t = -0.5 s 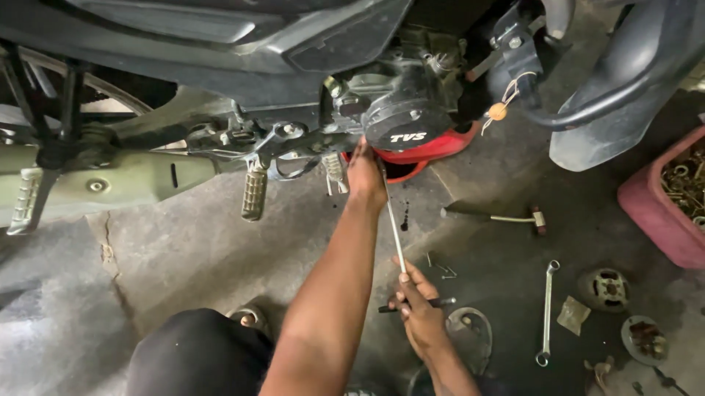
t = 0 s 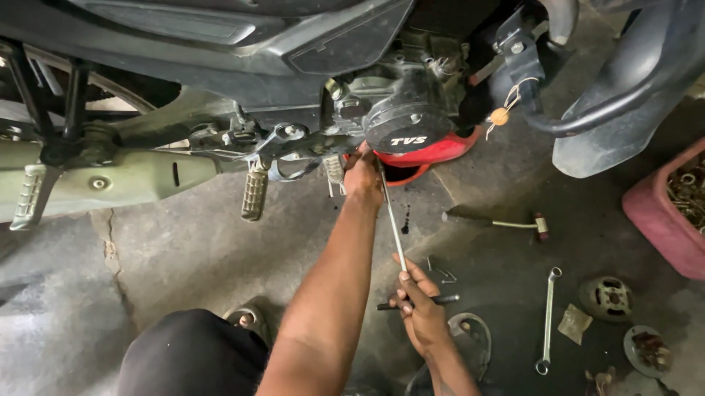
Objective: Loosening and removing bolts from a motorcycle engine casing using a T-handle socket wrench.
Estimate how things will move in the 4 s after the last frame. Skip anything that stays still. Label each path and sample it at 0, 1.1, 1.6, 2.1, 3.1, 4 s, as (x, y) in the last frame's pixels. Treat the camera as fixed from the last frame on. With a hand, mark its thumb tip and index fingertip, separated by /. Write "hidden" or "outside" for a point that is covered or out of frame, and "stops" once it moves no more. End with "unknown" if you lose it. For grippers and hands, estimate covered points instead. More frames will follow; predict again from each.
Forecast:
T-handle socket wrench: (397, 236) (392, 239) (409, 245) (410, 242) (448, 237) (465, 228)
left hand: (372, 145)/(378, 137) (371, 141)/(369, 141) (372, 142)/(373, 139) (380, 149)/(387, 142) (387, 177)/(374, 177) (418, 194)/(408, 146)
right hand: (403, 275)/(394, 258) (400, 288)/(389, 271) (413, 289)/(403, 269) (416, 291)/(405, 270) (450, 288)/(440, 266) (471, 278)/(456, 257)

